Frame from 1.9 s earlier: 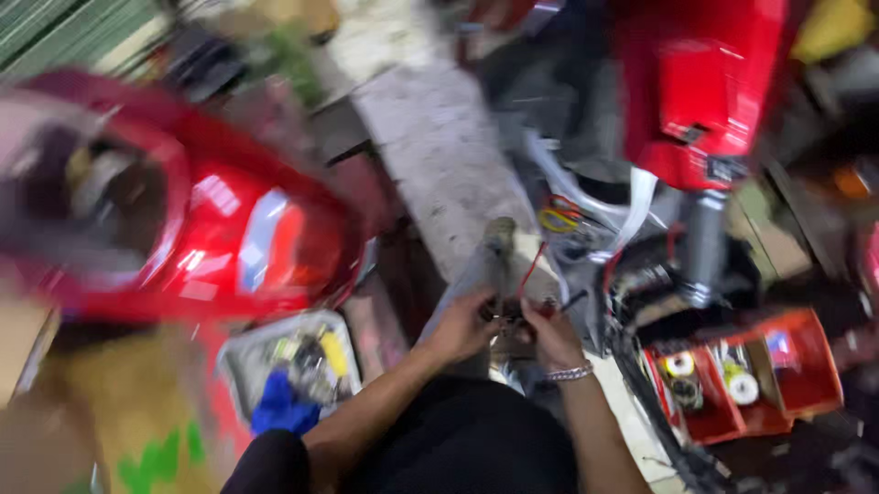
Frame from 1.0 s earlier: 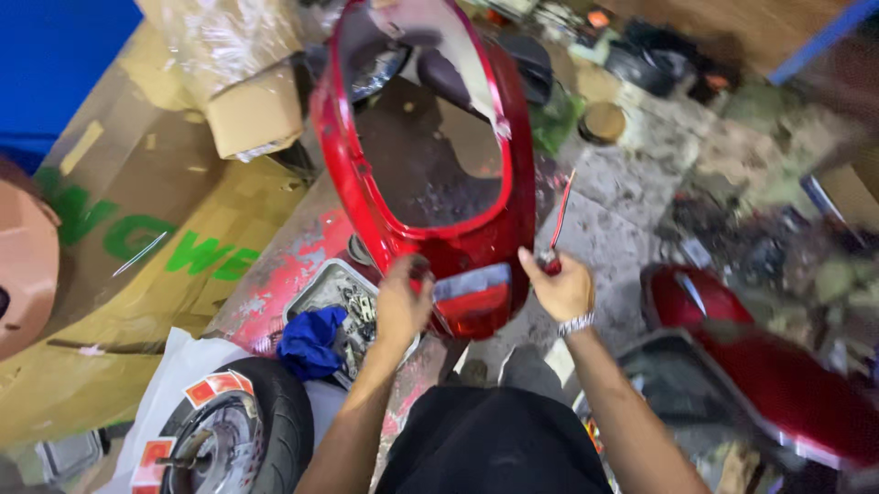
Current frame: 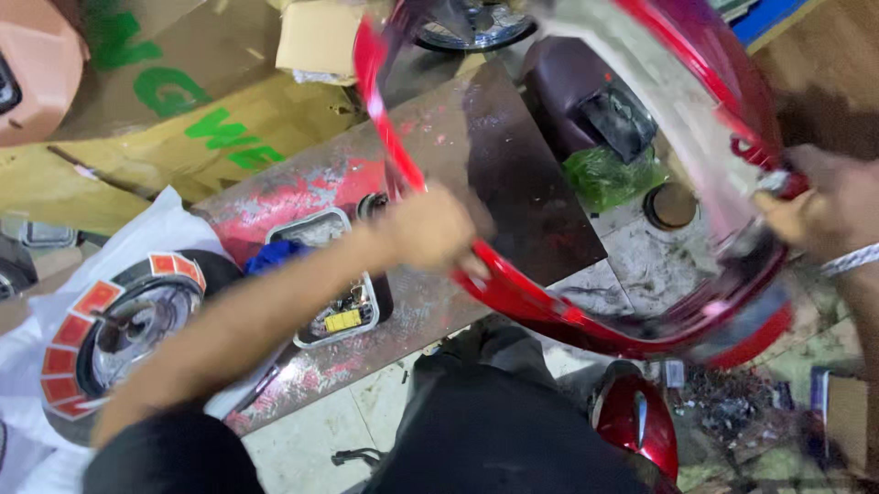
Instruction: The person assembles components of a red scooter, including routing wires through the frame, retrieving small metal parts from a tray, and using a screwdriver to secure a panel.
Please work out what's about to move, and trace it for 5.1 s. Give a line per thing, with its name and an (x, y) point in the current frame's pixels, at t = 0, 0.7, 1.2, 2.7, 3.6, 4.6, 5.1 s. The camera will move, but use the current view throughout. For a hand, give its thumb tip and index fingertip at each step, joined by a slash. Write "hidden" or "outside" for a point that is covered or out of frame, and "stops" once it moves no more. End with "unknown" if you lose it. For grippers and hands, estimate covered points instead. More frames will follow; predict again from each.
red scooter body shell: (577, 178) (530, 173) (491, 191) (459, 246) stops
black socket with red wire: (780, 181) (504, 57) (455, 73) outside (417, 455) (441, 360) (440, 360)
left hand: (477, 281)/(446, 248) (607, 279)/(580, 275) (592, 245)/(562, 245) outside (416, 465)/(410, 454) (446, 377)/(435, 371) (446, 380)/(430, 371)
right hand: (752, 196)/(776, 188) (517, 78)/(515, 48) (467, 93)/(468, 78) (338, 376)/(350, 373) (454, 393)/(449, 377) (457, 325)/(448, 323) (456, 335)/(461, 329)

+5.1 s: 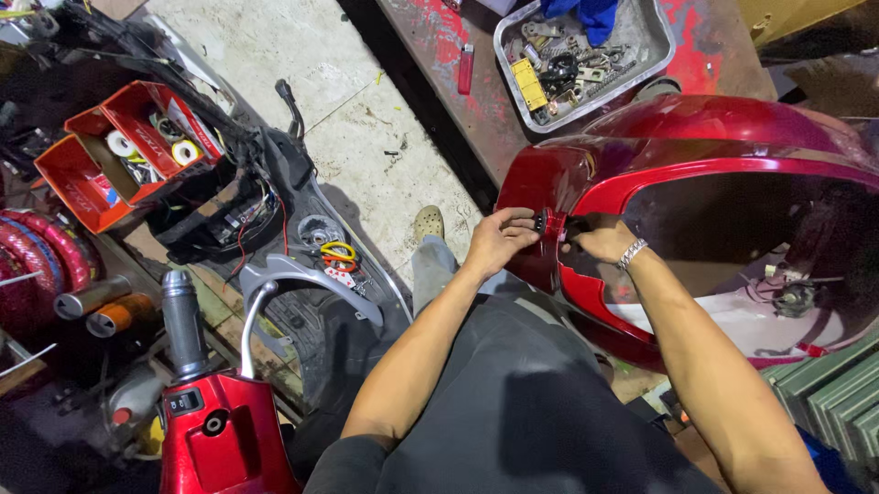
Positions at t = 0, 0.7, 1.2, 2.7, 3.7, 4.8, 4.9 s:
small black lock switch: hidden hidden hidden (501, 110) (522, 131) stops
small silver screw: hidden hidden hidden hidden hidden (564, 26) (541, 71)
left hand: (534, 238)/(533, 215) (531, 226)/(524, 222) (537, 221)/(529, 214) (516, 65)/(533, 55) (612, 30)/(625, 21) (569, 30)/(570, 28) (540, 64)/(541, 64)
right hand: (569, 236)/(570, 238) (579, 234)/(581, 230) (595, 237)/(601, 225) (509, 119)/(508, 118) (495, 158)/(487, 158) (632, 164)/(645, 175) (620, 189)/(683, 183)

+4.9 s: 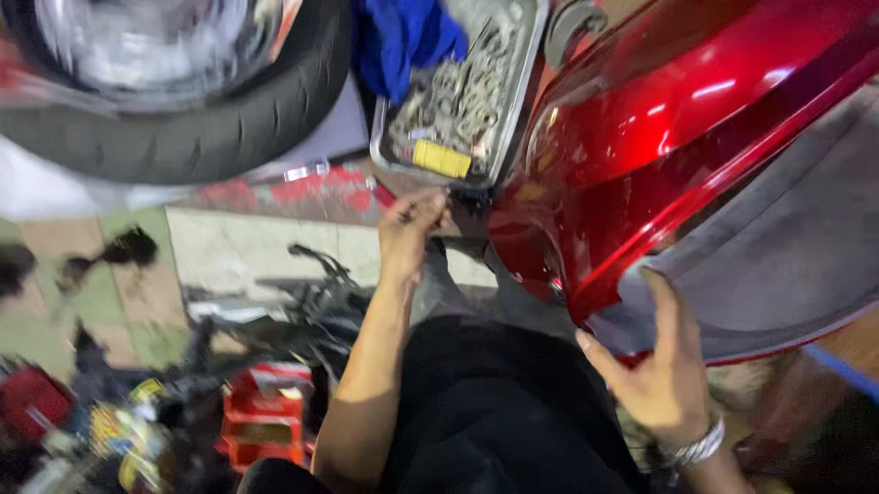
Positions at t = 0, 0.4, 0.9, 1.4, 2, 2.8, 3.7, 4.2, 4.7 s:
blue cloth: (405, 38) (405, 38) (405, 38) (405, 38) (405, 38) (405, 38) (405, 38) (416, 11) outside
small silver screw: (442, 200) (524, 309) (544, 293) (547, 289) hidden hidden hidden hidden hidden
left hand: (436, 198)/(437, 191) (515, 318)/(520, 305) (537, 302)/(540, 287) (543, 297)/(544, 283) (546, 292)/(548, 289) (421, 165)/(413, 162) (451, 148)/(456, 130) (418, 39)/(393, 0) outside
right hand: (602, 330)/(662, 278) (609, 350)/(604, 308) (613, 290)/(611, 285) (602, 285)/(606, 275) (606, 277)/(602, 273) (458, 315)/(462, 307) (444, 296)/(421, 300) (425, 276)/(416, 248) (420, 261)/(414, 242)

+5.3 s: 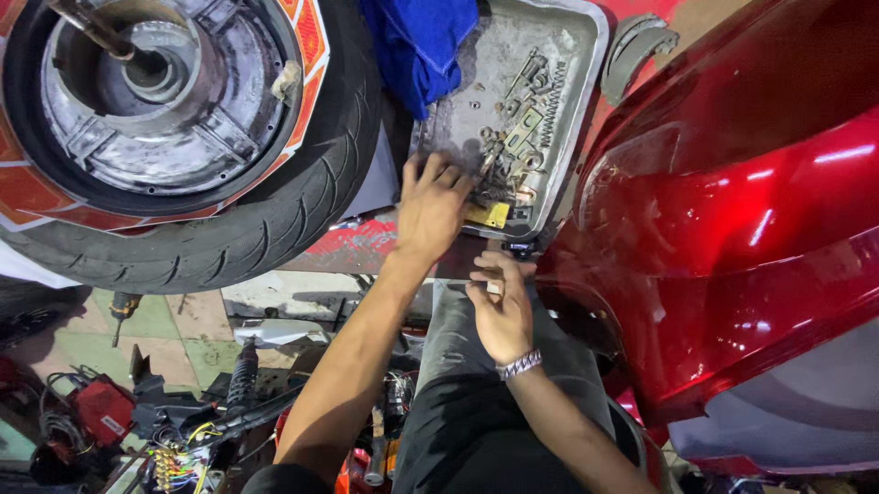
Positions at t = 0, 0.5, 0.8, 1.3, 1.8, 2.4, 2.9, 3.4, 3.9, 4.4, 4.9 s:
yellow terminal block: (488, 214) (488, 214) (488, 214) (488, 214) (488, 214) (481, 138) (459, 191) (506, 261) (504, 261) (519, 255) (498, 234)
silver metal sleeve: hidden hidden hidden hidden (467, 179) hidden hidden hidden (508, 249) (504, 256) (480, 221)
handful of small metal parts: hidden (477, 266) (496, 275) (501, 270) (493, 270) (494, 271) (496, 267) hidden hidden hidden (494, 205)
left hand: (464, 205)/(465, 186) (478, 282)/(471, 258) (495, 207)/(472, 174) (505, 177)/(487, 136) (440, 139)/(419, 100) (473, 164)/(477, 125) (463, 203)/(453, 187) (463, 186)/(458, 141) (502, 266)/(506, 232) (496, 143)/(484, 96) (493, 223)/(486, 204)
right hand: (470, 286)/(482, 256) (485, 248)/(482, 240) (497, 249)/(499, 252) (506, 241)/(505, 247) (499, 245)/(495, 244) (499, 243)/(500, 240) (508, 242)/(501, 241) (499, 239)/(502, 236) (524, 224)/(512, 223) (516, 232)/(511, 229) (536, 207)/(498, 206)

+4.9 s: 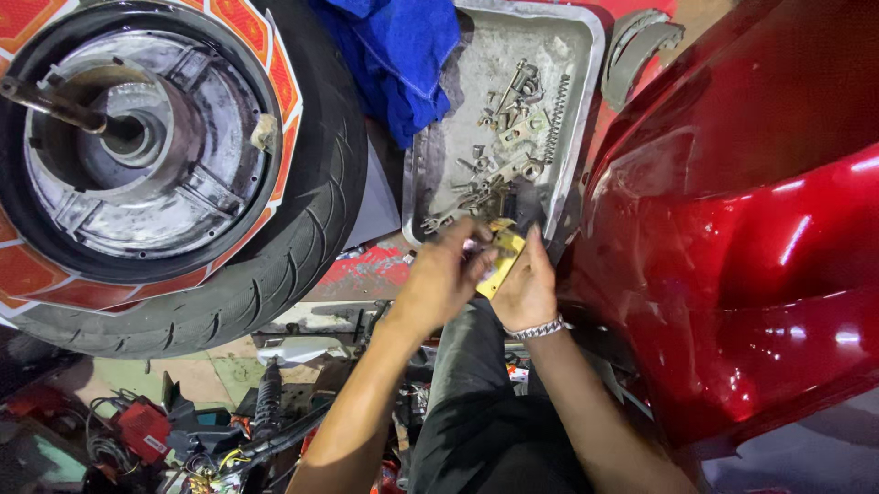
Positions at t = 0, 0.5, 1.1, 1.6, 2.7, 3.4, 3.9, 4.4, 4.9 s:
yellow terminal block: (500, 262) (527, 228) (535, 222) (533, 224) (480, 200) (458, 153) stops
silver metal sleeve: (477, 257) (504, 251) (513, 250) (511, 249) hidden hidden hidden hidden hidden
handful of small metal parts: (492, 236) (515, 230) (520, 222) (515, 224) hidden hidden hidden hidden hidden
small silver screw: hidden hidden hidden hidden hidden (468, 307) (564, 386) (629, 415) (641, 424)
left hand: (491, 257)/(483, 237) (518, 172)/(499, 147) (498, 94)/(500, 72) (491, 81)/(484, 64) (512, 56)/(510, 41) (473, 308)/(470, 304) (560, 392)/(556, 379) (626, 422)/(618, 408) (640, 431)/(632, 417)
right hand: (537, 233)/(496, 235) (536, 203)/(521, 199) (542, 204)/(527, 198) (535, 204)/(521, 202) (464, 194)/(458, 186) (584, 470)/(574, 436) (738, 405)/(737, 382) (704, 384)/(683, 359) (699, 396)/(690, 391)

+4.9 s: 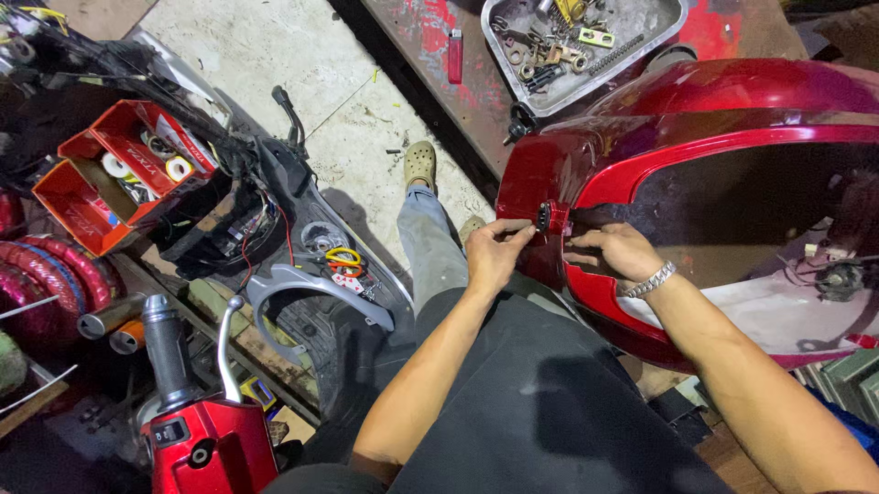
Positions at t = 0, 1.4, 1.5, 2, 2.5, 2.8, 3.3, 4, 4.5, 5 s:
left hand: (531, 229)/(528, 224) (535, 236)/(534, 229) (536, 235)/(534, 229) (538, 236)/(536, 229) (540, 234)/(539, 226) (537, 234)/(536, 235) (540, 233)/(532, 229) (534, 230)/(535, 238) (543, 227)/(536, 235) (546, 203)/(538, 220)
right hand: (579, 238)/(570, 241) (573, 247)/(566, 243) (573, 246)/(567, 241) (573, 236)/(579, 237) (574, 236)/(571, 219) (570, 256)/(559, 245) (572, 258)/(558, 244) (572, 260)/(562, 244) (571, 256)/(561, 246) (567, 238)/(572, 234)

